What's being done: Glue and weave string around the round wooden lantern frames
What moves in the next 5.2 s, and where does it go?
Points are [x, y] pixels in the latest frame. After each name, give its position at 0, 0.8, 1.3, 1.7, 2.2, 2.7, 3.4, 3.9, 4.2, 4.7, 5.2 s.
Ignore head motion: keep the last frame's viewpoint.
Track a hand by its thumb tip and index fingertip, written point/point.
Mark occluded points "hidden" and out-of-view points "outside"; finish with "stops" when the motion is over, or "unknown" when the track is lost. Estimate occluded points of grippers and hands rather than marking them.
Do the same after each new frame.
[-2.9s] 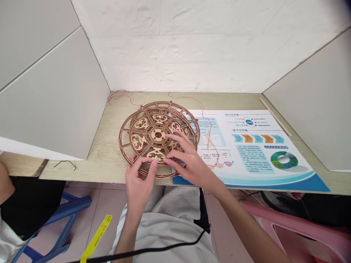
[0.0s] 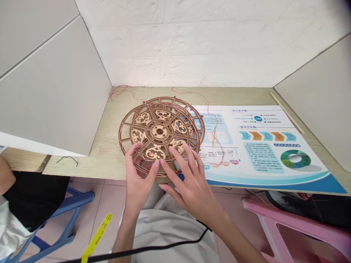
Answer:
left hand: [159, 159]/[142, 144] [154, 158]/[137, 143] [156, 160]/[137, 143] [152, 158]/[136, 143] [146, 154]/[135, 142] [148, 153]/[134, 143] [151, 155]/[133, 144] [151, 156]/[133, 145] [152, 156]/[133, 145] [157, 159]/[134, 144] [158, 160]/[134, 144]
right hand: [161, 182]/[160, 161] [161, 181]/[158, 164] [160, 179]/[157, 164] [159, 172]/[155, 163] [158, 172]/[154, 162] [158, 173]/[153, 163] [157, 173]/[153, 163] [156, 175]/[152, 165] [160, 178]/[153, 165] stops

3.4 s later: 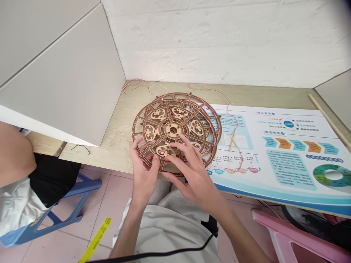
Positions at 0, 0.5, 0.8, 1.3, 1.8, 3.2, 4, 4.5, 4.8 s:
round carved wooden lantern frame: [173, 130] [176, 132] [175, 132] [175, 130] [175, 130] [176, 129] [178, 131] stops
left hand: [162, 150]/[143, 138] [161, 152]/[144, 139] [162, 153]/[143, 139] [167, 156]/[144, 139] [169, 157]/[145, 138] [165, 153]/[145, 137] [157, 146]/[140, 136] [156, 143]/[136, 133] [155, 146]/[138, 135]
right hand: [165, 170]/[162, 159] [164, 171]/[161, 161] [168, 175]/[162, 161] [170, 173]/[162, 159] [169, 174]/[164, 161] [169, 173]/[161, 163] [169, 173]/[163, 165] [172, 171]/[166, 165] [172, 172]/[167, 166]

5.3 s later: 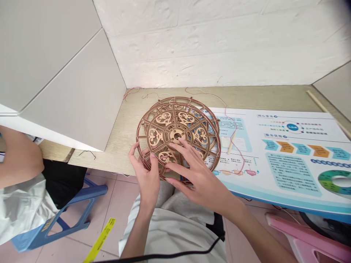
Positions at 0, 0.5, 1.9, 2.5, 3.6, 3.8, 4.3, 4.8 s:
left hand: [154, 151]/[139, 143] [164, 159]/[141, 142] [170, 162]/[140, 139] [170, 161]/[146, 142] [168, 161]/[145, 144] [169, 161]/[145, 143] [171, 161]/[151, 143] [172, 161]/[156, 144]
right hand: [170, 176]/[165, 169] [171, 176]/[165, 167] [176, 180]/[174, 165] [178, 181]/[176, 166] [173, 183]/[171, 166] [173, 181]/[171, 167] [173, 176]/[174, 166] [179, 175]/[177, 167]

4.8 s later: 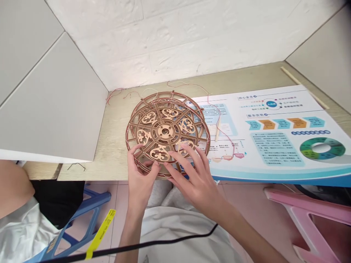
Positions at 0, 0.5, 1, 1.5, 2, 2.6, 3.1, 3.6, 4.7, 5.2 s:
right hand: [170, 173]/[167, 165] [171, 174]/[167, 165] [173, 174]/[167, 166] [167, 177]/[164, 166] [166, 178]/[161, 165] [173, 176]/[168, 166] [181, 179]/[174, 162] [178, 181]/[174, 166] [174, 181]/[171, 163] [177, 179]/[172, 163]

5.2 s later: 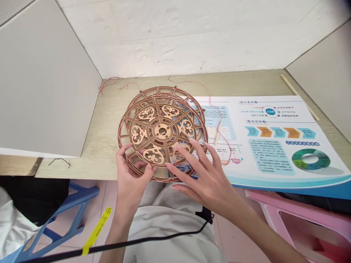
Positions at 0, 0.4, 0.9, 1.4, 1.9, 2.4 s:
right hand: [172, 182]/[169, 166] [172, 178]/[169, 165] [173, 180]/[169, 166] [172, 179]/[168, 165] [171, 180]/[162, 164] [166, 186]/[155, 163]

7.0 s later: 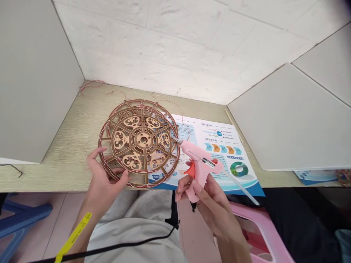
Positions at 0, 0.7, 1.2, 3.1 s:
pink hot glue gun: [200, 164] [186, 181] [171, 182] hidden
left hand: [130, 171]/[107, 152] [128, 170]/[112, 155] [129, 169]/[111, 158] [127, 172]/[111, 164]
right hand: [195, 179]/[191, 184] [181, 191]/[175, 190] [168, 190]/[165, 194] unknown

